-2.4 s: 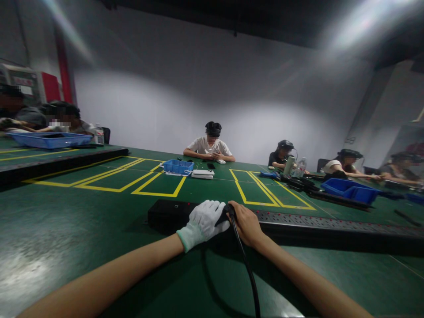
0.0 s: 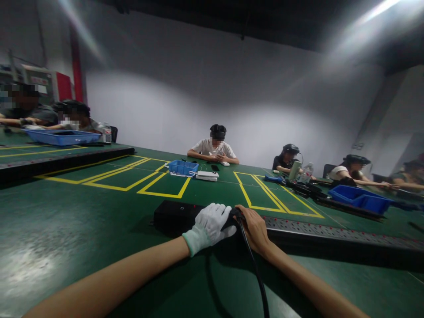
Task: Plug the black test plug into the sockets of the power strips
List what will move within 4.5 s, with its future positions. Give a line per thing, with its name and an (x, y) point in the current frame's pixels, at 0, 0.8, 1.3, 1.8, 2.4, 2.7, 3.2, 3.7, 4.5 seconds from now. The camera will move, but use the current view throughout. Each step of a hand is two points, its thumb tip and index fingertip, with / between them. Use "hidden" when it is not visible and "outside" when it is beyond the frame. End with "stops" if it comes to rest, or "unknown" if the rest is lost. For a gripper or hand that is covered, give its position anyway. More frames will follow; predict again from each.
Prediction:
black test plug with cable: (236, 215) (236, 214) (234, 195) (222, 208) (223, 213) stops
left hand: (234, 227)/(231, 209) (235, 227)/(230, 211) (230, 229)/(223, 211) (222, 226)/(212, 209) (223, 225)/(219, 206) stops
right hand: (239, 216)/(235, 206) (239, 217)/(235, 208) (237, 200)/(236, 190) (222, 207)/(221, 202) (226, 217)/(222, 206) (226, 219)/(223, 204) (226, 219)/(223, 204) (221, 213)/(223, 208) (221, 216)/(222, 207)

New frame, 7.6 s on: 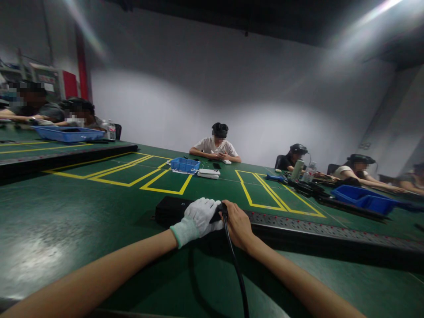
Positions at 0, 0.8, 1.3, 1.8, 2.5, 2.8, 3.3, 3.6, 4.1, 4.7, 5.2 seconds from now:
black test plug with cable: (222, 209) (222, 209) (222, 209) (222, 209) (222, 209) (222, 210) (223, 209) (240, 188) (213, 201) (212, 201) (208, 206)
left hand: (224, 221)/(220, 207) (223, 222)/(219, 207) (224, 221)/(219, 207) (224, 221)/(219, 207) (223, 222)/(219, 207) (224, 223)/(218, 207) (223, 224)/(218, 206) (221, 225)/(219, 206) (207, 224)/(205, 207) stops
right hand: (224, 213)/(222, 204) (224, 213)/(222, 204) (224, 213)/(222, 204) (224, 213)/(222, 204) (224, 213)/(221, 204) (224, 212)/(222, 204) (224, 213)/(221, 204) (239, 189)/(241, 183) (210, 202)/(209, 195) (210, 202)/(209, 197) (211, 209)/(206, 200)

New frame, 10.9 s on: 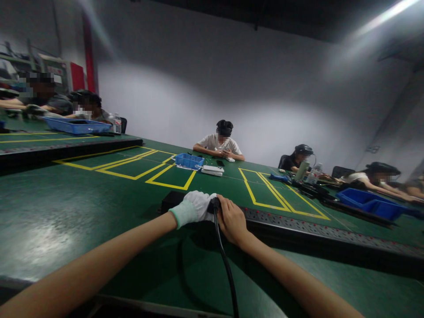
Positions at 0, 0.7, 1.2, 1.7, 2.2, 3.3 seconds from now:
black test plug with cable: (215, 204) (215, 204) (215, 204) (217, 204) (231, 182) (209, 199)
left hand: (215, 215)/(212, 199) (215, 213)/(212, 200) (215, 213)/(212, 199) (218, 214)/(210, 201) (220, 220)/(213, 198) (202, 215)/(200, 197)
right hand: (220, 210)/(216, 196) (220, 209)/(216, 196) (220, 209)/(216, 196) (218, 208)/(215, 197) (229, 184)/(230, 174) (203, 199)/(203, 192)

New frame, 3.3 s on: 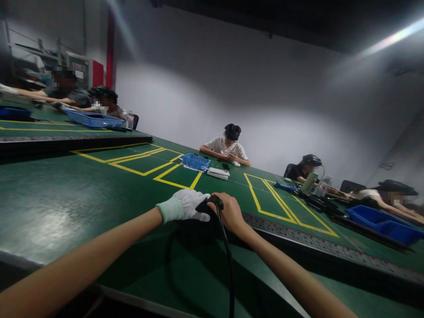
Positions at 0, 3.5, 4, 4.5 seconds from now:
black test plug with cable: (216, 202) (206, 204) stops
right hand: (210, 202)/(211, 195) (211, 211)/(210, 197) stops

